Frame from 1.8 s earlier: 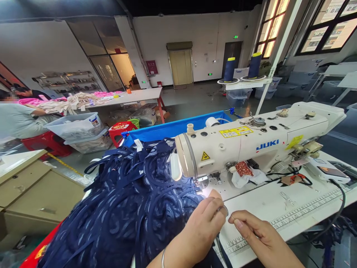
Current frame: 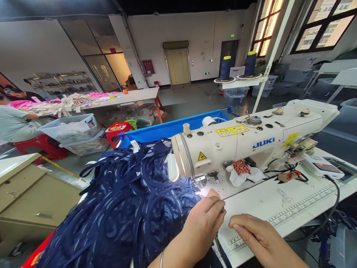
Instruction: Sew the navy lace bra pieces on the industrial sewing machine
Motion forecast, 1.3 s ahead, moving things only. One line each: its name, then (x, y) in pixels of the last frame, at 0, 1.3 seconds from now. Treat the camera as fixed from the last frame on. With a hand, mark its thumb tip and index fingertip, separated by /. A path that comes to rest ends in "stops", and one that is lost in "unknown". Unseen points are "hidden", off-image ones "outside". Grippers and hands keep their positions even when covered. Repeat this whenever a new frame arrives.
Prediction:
left hand: (224, 213)/(228, 205) (218, 206)/(220, 203)
right hand: (235, 227)/(234, 238) (298, 180)/(288, 178)

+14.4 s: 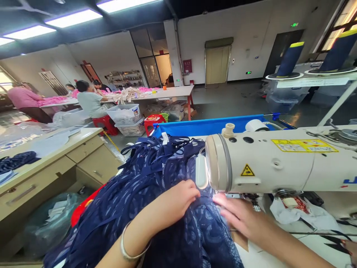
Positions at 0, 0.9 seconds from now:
navy lace bra piece: (200, 232) (208, 241)
left hand: (195, 199)/(201, 202) (221, 197)/(223, 199)

